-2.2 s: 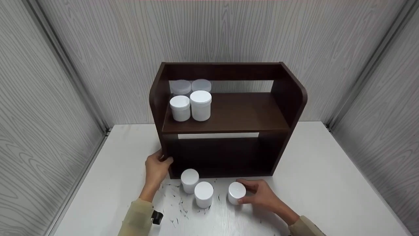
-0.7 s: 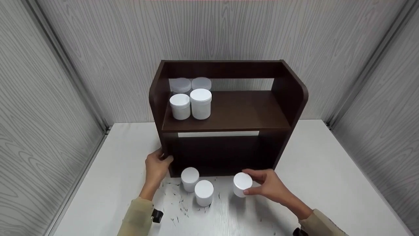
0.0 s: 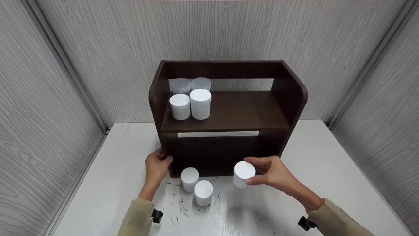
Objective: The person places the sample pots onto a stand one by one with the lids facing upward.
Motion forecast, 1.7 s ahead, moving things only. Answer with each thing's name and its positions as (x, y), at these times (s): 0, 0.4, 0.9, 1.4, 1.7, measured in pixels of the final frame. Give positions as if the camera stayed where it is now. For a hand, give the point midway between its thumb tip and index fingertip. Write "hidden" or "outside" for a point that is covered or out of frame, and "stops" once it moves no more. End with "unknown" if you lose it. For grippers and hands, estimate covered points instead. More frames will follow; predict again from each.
small white lidded pot: (244, 174) (245, 163) (243, 143) (239, 119) (234, 105)
right hand: (242, 167) (243, 156) (241, 136) (237, 111) (232, 96)

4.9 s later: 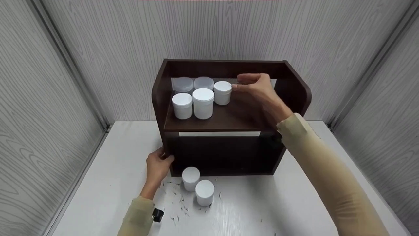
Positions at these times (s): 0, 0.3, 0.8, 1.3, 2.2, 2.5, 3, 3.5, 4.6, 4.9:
tall white lidded pot: (205, 193) (205, 193) (205, 193) (205, 193) (205, 193) (205, 193) (205, 193) (205, 193) (230, 199) (231, 199)
right hand: (232, 79) (236, 95) (251, 148) (247, 176) (238, 188) (225, 190) (210, 186) (203, 185) (230, 192) (229, 192)

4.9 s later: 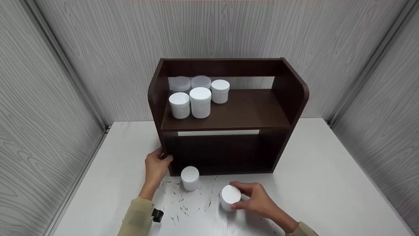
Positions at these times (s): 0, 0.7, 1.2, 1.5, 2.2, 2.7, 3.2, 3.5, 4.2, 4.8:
tall white lidded pot: (230, 198) (238, 199) (238, 199) (238, 199) (238, 193) (244, 175) (248, 144) (242, 127) (233, 108) (226, 102)
right hand: (228, 191) (236, 191) (237, 191) (236, 192) (237, 186) (245, 168) (248, 136) (242, 119) (233, 97) (225, 90)

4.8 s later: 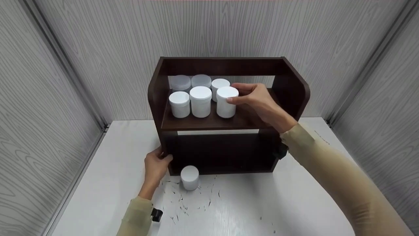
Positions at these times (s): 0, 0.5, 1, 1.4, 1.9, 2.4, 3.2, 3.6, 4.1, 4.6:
right hand: (226, 90) (223, 88) (222, 88) (223, 89) (238, 99) (248, 138) (256, 171) (256, 182) (252, 190) (251, 191)

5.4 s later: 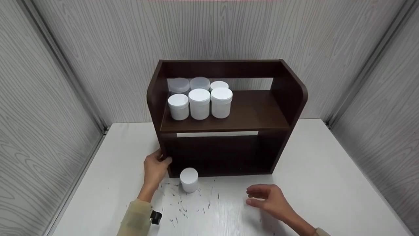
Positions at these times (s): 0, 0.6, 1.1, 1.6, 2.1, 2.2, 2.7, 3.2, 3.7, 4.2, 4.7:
tall white lidded pot: (189, 180) (189, 180) (189, 180) (189, 180) (192, 182) (192, 182) (199, 185) (202, 187) (209, 188) (225, 185) (236, 174)
right hand: (244, 192) (218, 183) (201, 175) (189, 172) (189, 175) (190, 175) (197, 178) (200, 180) (207, 182) (223, 177) (235, 165)

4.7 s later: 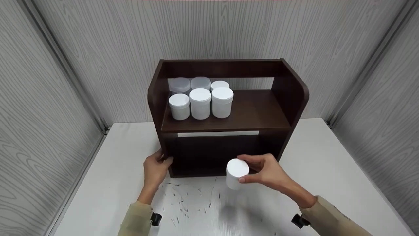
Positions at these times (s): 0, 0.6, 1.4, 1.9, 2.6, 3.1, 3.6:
tall white lidded pot: (237, 174) (244, 158) (251, 117) (246, 102) (242, 95) stops
right hand: (235, 165) (244, 149) (251, 108) (245, 90) (241, 83) (238, 84) (244, 85)

